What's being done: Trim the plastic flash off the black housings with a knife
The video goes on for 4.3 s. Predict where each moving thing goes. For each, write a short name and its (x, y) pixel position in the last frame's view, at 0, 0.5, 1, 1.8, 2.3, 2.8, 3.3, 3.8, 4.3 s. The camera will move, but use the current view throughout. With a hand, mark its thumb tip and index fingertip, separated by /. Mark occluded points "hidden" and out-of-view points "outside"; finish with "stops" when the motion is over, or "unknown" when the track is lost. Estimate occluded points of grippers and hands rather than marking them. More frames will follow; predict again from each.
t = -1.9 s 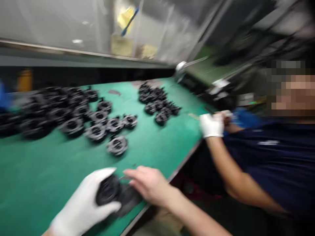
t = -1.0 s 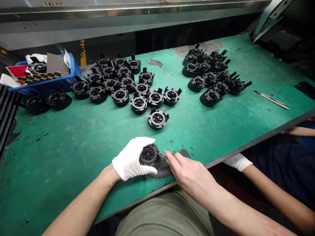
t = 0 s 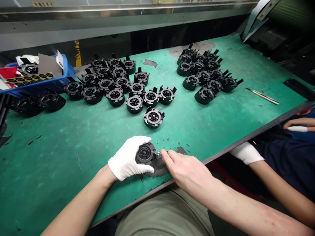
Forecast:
round black plastic housing: (146, 153) (145, 154) (146, 154) (142, 148) (143, 149) (142, 149) (142, 149) (145, 151) (147, 153)
left hand: (153, 172)/(149, 139) (153, 171)/(149, 139) (153, 170)/(148, 139) (154, 164)/(141, 134) (154, 159)/(143, 137) (154, 158)/(142, 136) (154, 158)/(142, 136) (153, 166)/(145, 136) (152, 172)/(150, 136)
right hand: (177, 163)/(162, 153) (173, 160)/(167, 160) (173, 160)/(166, 159) (171, 158)/(162, 148) (161, 161)/(158, 148) (162, 156)/(161, 155) (161, 157)/(159, 156) (167, 161)/(157, 150) (166, 157)/(161, 149)

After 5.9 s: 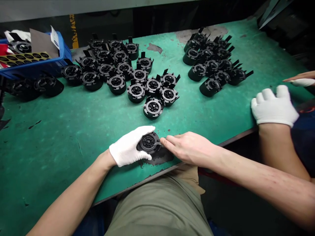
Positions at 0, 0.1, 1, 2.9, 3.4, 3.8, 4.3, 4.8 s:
small metal trimming knife: (161, 144) (161, 144) (163, 144) hidden hidden hidden (177, 134) (172, 141)
left hand: (152, 159)/(155, 129) (152, 158)/(154, 128) (154, 160)/(155, 130) (162, 155)/(150, 135) unknown
right hand: (173, 146)/(164, 142) (172, 146)/(163, 142) (172, 144)/(171, 147) unknown

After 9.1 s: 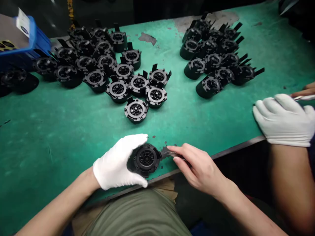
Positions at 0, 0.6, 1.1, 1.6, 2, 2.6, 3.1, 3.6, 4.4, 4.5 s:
round black plastic housing: (146, 159) (160, 153) (160, 153) (160, 153) (160, 152) (159, 152) (154, 152) (162, 150) stops
left hand: (150, 184)/(148, 138) (159, 163)/(164, 138) (157, 160)/(166, 144) (156, 160)/(166, 144) (157, 160)/(166, 145) (159, 161)/(165, 146) (159, 166)/(155, 134) (169, 161)/(166, 134) (169, 157)/(167, 133) (168, 156)/(167, 133)
right hand: (178, 159)/(170, 149) (183, 163)/(177, 149) (192, 160)/(177, 150) (190, 154)/(175, 148) (189, 156)/(175, 150) (186, 154)/(175, 151) (178, 167)/(171, 154) (181, 162)/(175, 153) (185, 159)/(177, 151) (185, 158)/(177, 150)

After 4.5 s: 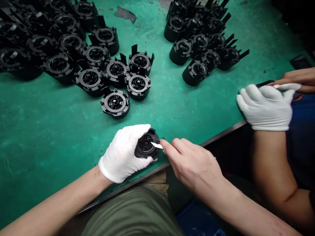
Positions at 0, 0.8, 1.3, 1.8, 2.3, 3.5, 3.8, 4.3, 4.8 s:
round black plastic housing: (147, 144) (152, 142) (151, 142) (152, 142) (148, 141) (148, 139) (146, 141) (147, 142) (145, 135)
small metal trimming knife: (158, 146) (168, 143) (166, 141) (165, 144) (169, 155) (165, 144) (161, 144) (161, 145) (185, 143)
left hand: (154, 150)/(151, 126) (151, 151)/(161, 128) (151, 151)/(160, 130) (152, 152)/(160, 131) (154, 153)/(153, 127) (155, 155)/(144, 136) (148, 161)/(149, 128) (149, 150)/(157, 127) (152, 147)/(142, 118)
right hand: (171, 150)/(163, 143) (175, 147)/(168, 137) (183, 146)/(168, 137) (183, 147)/(168, 139) (167, 157)/(158, 141) (171, 151)/(163, 140) (168, 153)/(162, 140) (178, 157)/(164, 143) (178, 147)/(172, 136)

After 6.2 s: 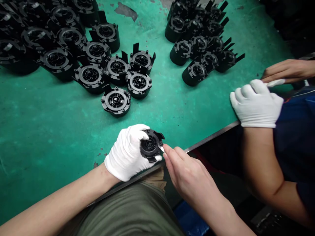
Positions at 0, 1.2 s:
small metal trimming knife: (162, 149) (169, 151)
left hand: (159, 153)/(150, 136) (154, 153)/(154, 125)
right hand: (166, 157)/(161, 148) (174, 158)/(166, 145)

